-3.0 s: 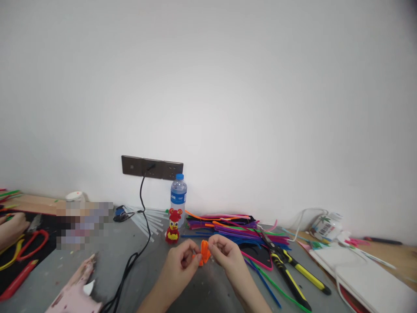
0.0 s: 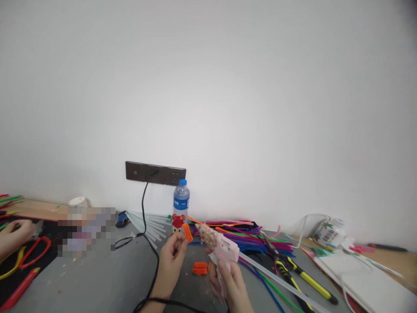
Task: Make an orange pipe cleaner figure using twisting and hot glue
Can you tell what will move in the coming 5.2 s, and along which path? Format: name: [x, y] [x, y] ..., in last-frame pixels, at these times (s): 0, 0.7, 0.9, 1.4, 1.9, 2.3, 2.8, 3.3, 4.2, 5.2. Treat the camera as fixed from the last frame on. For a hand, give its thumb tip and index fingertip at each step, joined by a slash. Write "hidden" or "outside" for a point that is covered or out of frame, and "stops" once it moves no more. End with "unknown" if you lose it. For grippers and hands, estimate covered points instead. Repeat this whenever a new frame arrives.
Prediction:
pink hot glue gun: [222, 246] [218, 251] [218, 251] [218, 252] [218, 254] [218, 254] [215, 257] [215, 255] [214, 250] [231, 242]
flat folded orange pipe cleaner piece: [188, 232] [191, 236] [191, 236] [190, 235] [190, 236] [189, 236] [185, 232] [179, 229] [184, 230] [187, 232]
left hand: [189, 239]/[188, 245] [189, 243]/[190, 251] [190, 243]/[190, 250] [189, 243]/[190, 250] [190, 243]/[190, 250] [190, 243]/[190, 248] [186, 239]/[187, 245] [180, 236]/[181, 240] [186, 235]/[185, 242] [188, 237]/[186, 244]
right hand: [220, 259]/[205, 254] [216, 264]/[206, 259] [217, 263]/[206, 261] [217, 265]/[206, 260] [215, 265]/[204, 262] [215, 267]/[205, 270] [213, 268]/[202, 273] [214, 267]/[204, 265] [214, 260]/[209, 283] [227, 257]/[217, 264]

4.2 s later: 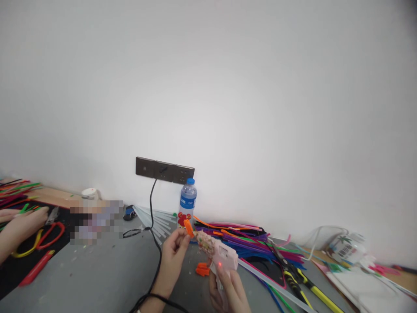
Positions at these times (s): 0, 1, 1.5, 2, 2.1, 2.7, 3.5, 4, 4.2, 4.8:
pink hot glue gun: [220, 252] [238, 246] [116, 250] [82, 295] stops
flat folded orange pipe cleaner piece: [189, 229] [192, 232] [210, 254] [210, 256] [211, 259] [204, 247] [200, 243] stops
left hand: [191, 234]/[190, 241] [193, 236]/[190, 243] [205, 262]/[205, 267] [203, 263]/[205, 268] [203, 266]/[206, 270] [200, 255]/[198, 259] [197, 249]/[196, 256] [197, 248]/[195, 255] [198, 246]/[195, 253] [199, 250]/[197, 257]
right hand: [219, 263]/[212, 285] [233, 262]/[221, 267] [116, 274]/[119, 254] outside/[97, 277] outside/[98, 275] [204, 270]/[194, 278] [215, 265]/[205, 263] [208, 265]/[204, 269] [210, 251]/[209, 255] [216, 248]/[215, 253]

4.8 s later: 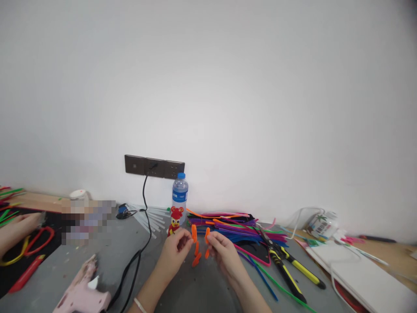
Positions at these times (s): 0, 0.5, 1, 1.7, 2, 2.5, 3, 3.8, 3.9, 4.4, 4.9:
flat folded orange pipe cleaner piece: [194, 233] [195, 233] [196, 233] [198, 236] [194, 238] [201, 302] stops
orange pipe cleaner strip: [208, 236] [209, 237] [211, 237] [205, 239] [210, 236] [218, 231] [219, 231] [198, 242] [198, 242] [205, 244] [201, 247]
left hand: [192, 239]/[191, 246] [192, 239]/[192, 245] [193, 240]/[193, 245] [194, 243]/[195, 248] [195, 243]/[190, 250] [202, 312]/[193, 306] [194, 305]/[188, 303] [196, 237]/[191, 243] [197, 238]/[192, 242] [208, 255]/[205, 259] [206, 250]/[197, 259]
right hand: [208, 236]/[208, 241] [209, 238]/[213, 240] [210, 236]/[212, 242] [205, 237]/[205, 244] [211, 235]/[211, 241] [220, 230]/[219, 234] [222, 229]/[222, 235] [200, 244]/[201, 244] [199, 245]/[200, 244] [209, 236]/[209, 241] [201, 247]/[207, 247]

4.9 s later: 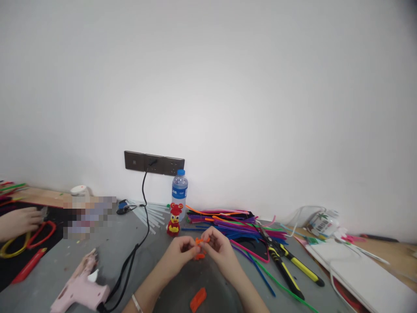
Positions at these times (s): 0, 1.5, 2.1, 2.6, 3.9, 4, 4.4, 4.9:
orange pipe cleaner strip: [199, 243] [204, 237] [204, 237] [210, 261] [206, 269] [207, 269] [207, 275] [207, 276]
left hand: [204, 246]/[195, 255] [190, 238]/[191, 244] [189, 238]/[191, 243] [195, 263]/[198, 267] [198, 276]/[197, 280] [199, 283]/[198, 286] [195, 295]/[198, 294] [198, 287]/[201, 289]
right hand: [199, 243]/[205, 243] [216, 241]/[215, 224] [215, 231]/[211, 232] [224, 257]/[221, 250] [203, 272]/[208, 268] [204, 273]/[208, 269] [209, 280]/[208, 278] [208, 275]/[210, 277]

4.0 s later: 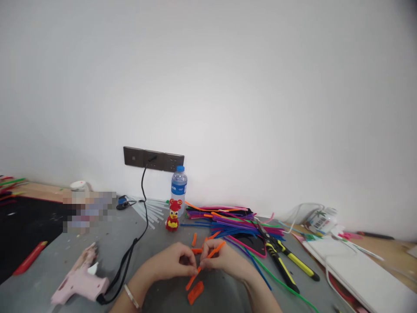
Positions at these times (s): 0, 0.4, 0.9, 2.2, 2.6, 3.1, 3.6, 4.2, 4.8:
orange pipe cleaner strip: [205, 263] [205, 268] [205, 269] [206, 269] [206, 270] [204, 268] [205, 239] [208, 248] [211, 234]
left hand: [197, 276]/[196, 278] [193, 287]/[196, 287] [196, 280]/[199, 282] [196, 278]/[200, 283] [196, 281]/[201, 285] [194, 278]/[198, 284] [194, 243]/[194, 250] [192, 236]/[195, 240] [200, 234]/[195, 248]
right hand: [202, 266]/[206, 263] [207, 273]/[206, 271] [206, 269]/[208, 270] [207, 272]/[207, 271] [208, 271]/[207, 270] [204, 269]/[205, 268] [197, 240]/[199, 245] [200, 242]/[196, 246] [202, 233]/[202, 238]

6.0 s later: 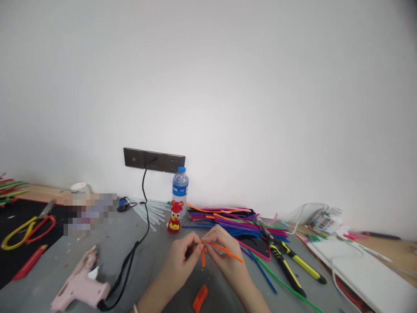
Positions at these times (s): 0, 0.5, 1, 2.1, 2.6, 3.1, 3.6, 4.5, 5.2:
orange pipe cleaner strip: [218, 247] [215, 241] [208, 250] [207, 240] [207, 240] [207, 239] [206, 238] [209, 236] [207, 239]
left hand: [204, 243]/[199, 256] [202, 237]/[195, 249] [194, 232]/[192, 243] [194, 234]/[193, 236] [199, 235]/[198, 240] [203, 242]/[198, 243] [205, 246]/[197, 246] [200, 241]/[200, 240] [199, 243]/[197, 246]
right hand: [205, 241]/[205, 248] [205, 238]/[201, 240] [197, 246]/[193, 245] [201, 238]/[204, 240] [203, 240]/[204, 241] [203, 238]/[205, 239] [202, 242]/[203, 234] [206, 236]/[207, 236] [205, 239]/[204, 241]

